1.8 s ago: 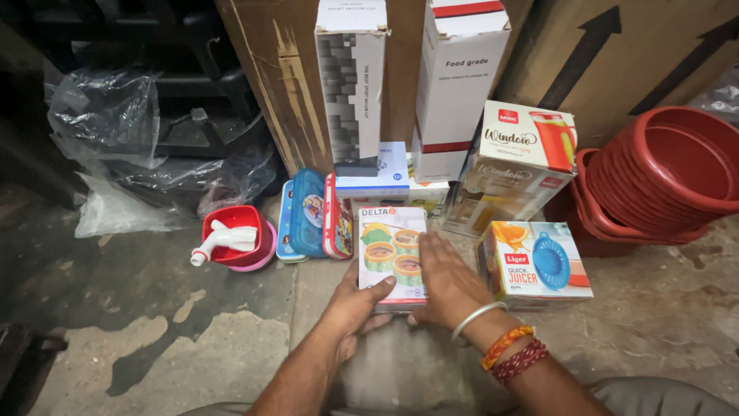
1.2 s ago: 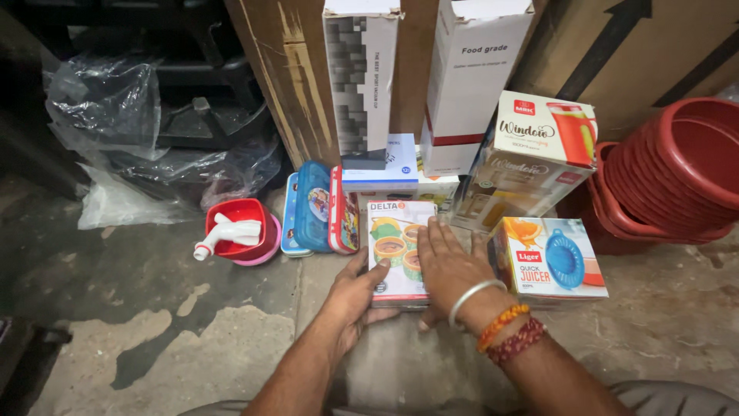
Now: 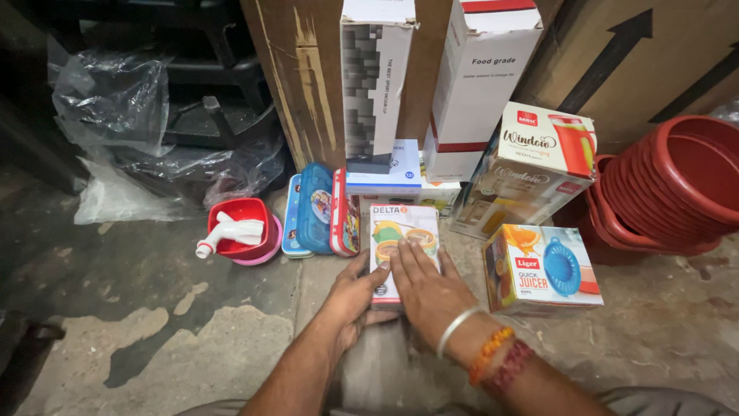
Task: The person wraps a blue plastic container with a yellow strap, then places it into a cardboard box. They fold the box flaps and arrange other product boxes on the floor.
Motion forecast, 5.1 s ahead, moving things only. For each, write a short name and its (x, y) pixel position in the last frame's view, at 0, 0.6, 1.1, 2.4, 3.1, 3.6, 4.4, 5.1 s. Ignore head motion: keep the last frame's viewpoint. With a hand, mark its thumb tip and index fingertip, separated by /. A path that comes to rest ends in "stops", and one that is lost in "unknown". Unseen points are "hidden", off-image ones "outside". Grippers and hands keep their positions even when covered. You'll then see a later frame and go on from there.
white Delta lunch box carton: (404, 255) (406, 257) (407, 258) (405, 270) (420, 248) (432, 224) (350, 219) (297, 160)
left hand: (384, 268)/(374, 251) (387, 264)/(374, 251) (390, 268)/(375, 253) (358, 255)/(390, 267) (368, 235)/(396, 244) (372, 227)/(397, 234) (284, 218)/(311, 220) (232, 176)/(259, 170)
right hand: (417, 345)/(399, 254) (422, 333)/(417, 238) (415, 271)/(443, 245) (440, 242)/(428, 252) (458, 231)/(443, 237) (472, 205)/(449, 210) (381, 231)/(375, 212) (313, 194)/(328, 190)

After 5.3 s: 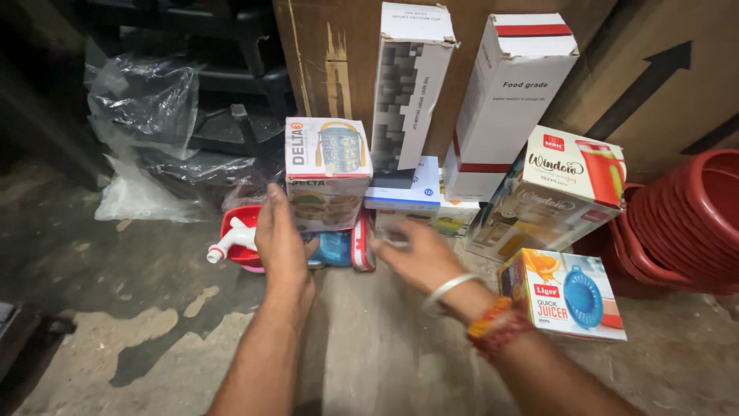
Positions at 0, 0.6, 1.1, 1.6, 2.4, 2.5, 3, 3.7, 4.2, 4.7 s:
Liger quick juicer box: (563, 296) (553, 296) (465, 308) (428, 291) (437, 286) (437, 285) (442, 281) (448, 284) (449, 304) (446, 288)
left hand: (271, 193)/(283, 192) (359, 225)/(358, 221) (403, 255)/(401, 256) (422, 311)/(393, 248) (416, 331)/(400, 249) (416, 328)/(404, 249) (417, 325)/(406, 250) (429, 319)/(398, 266) (422, 281)/(397, 254) (436, 336)/(399, 241)
right hand: (370, 240)/(389, 220) (512, 292)/(572, 250) (447, 311)/(487, 256) (427, 314)/(451, 260) (461, 352)/(450, 282) (476, 357)/(467, 278) (425, 327)/(413, 266) (476, 283)/(487, 251) (480, 263)/(470, 270) (451, 283)/(469, 245)

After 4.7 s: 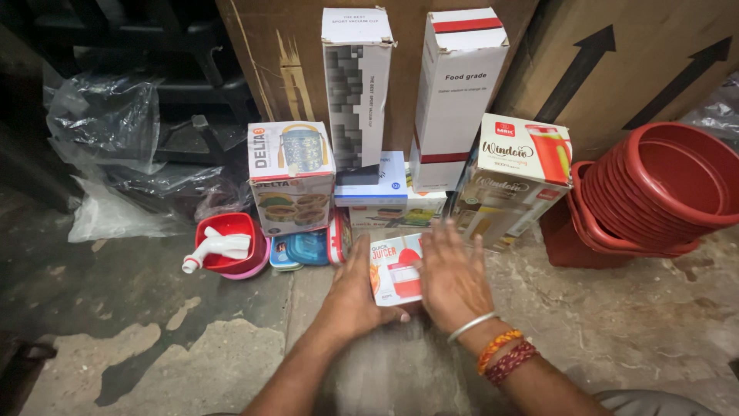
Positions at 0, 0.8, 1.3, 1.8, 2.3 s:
left hand: (404, 318)/(364, 231) (398, 299)/(366, 231) (400, 311)/(360, 231) (396, 309)/(360, 234) (391, 289)/(360, 228)
right hand: (416, 266)/(430, 227) (371, 279)/(395, 232) (399, 283)/(422, 230) (381, 317)/(395, 256) (350, 296)/(369, 239)

